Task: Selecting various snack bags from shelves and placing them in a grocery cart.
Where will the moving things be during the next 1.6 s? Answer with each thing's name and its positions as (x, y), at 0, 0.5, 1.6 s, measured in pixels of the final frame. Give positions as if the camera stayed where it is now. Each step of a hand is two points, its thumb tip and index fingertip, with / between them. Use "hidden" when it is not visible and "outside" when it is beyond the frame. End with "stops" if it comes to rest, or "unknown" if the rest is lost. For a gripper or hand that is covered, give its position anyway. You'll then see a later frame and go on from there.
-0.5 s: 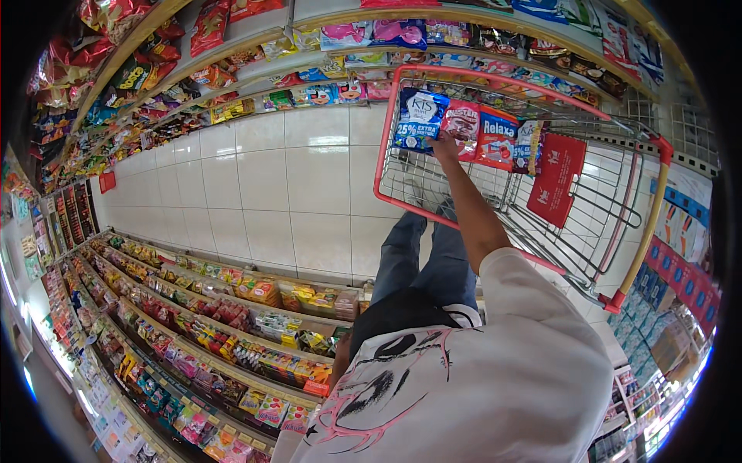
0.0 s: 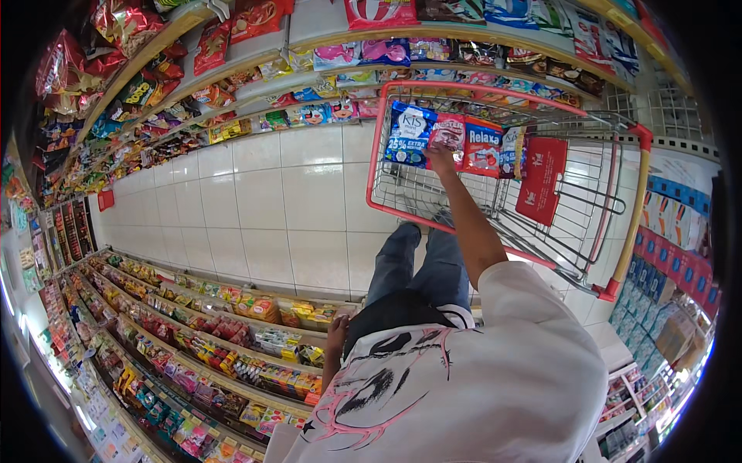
red-rimmed wire shopping cart: (504, 185) (501, 170) (495, 176)
left hand: (346, 317)/(348, 317) (340, 279)/(343, 279) (364, 202)/(362, 200)
right hand: (422, 153)/(431, 147) (405, 211)/(403, 204) (607, 217)/(614, 226)

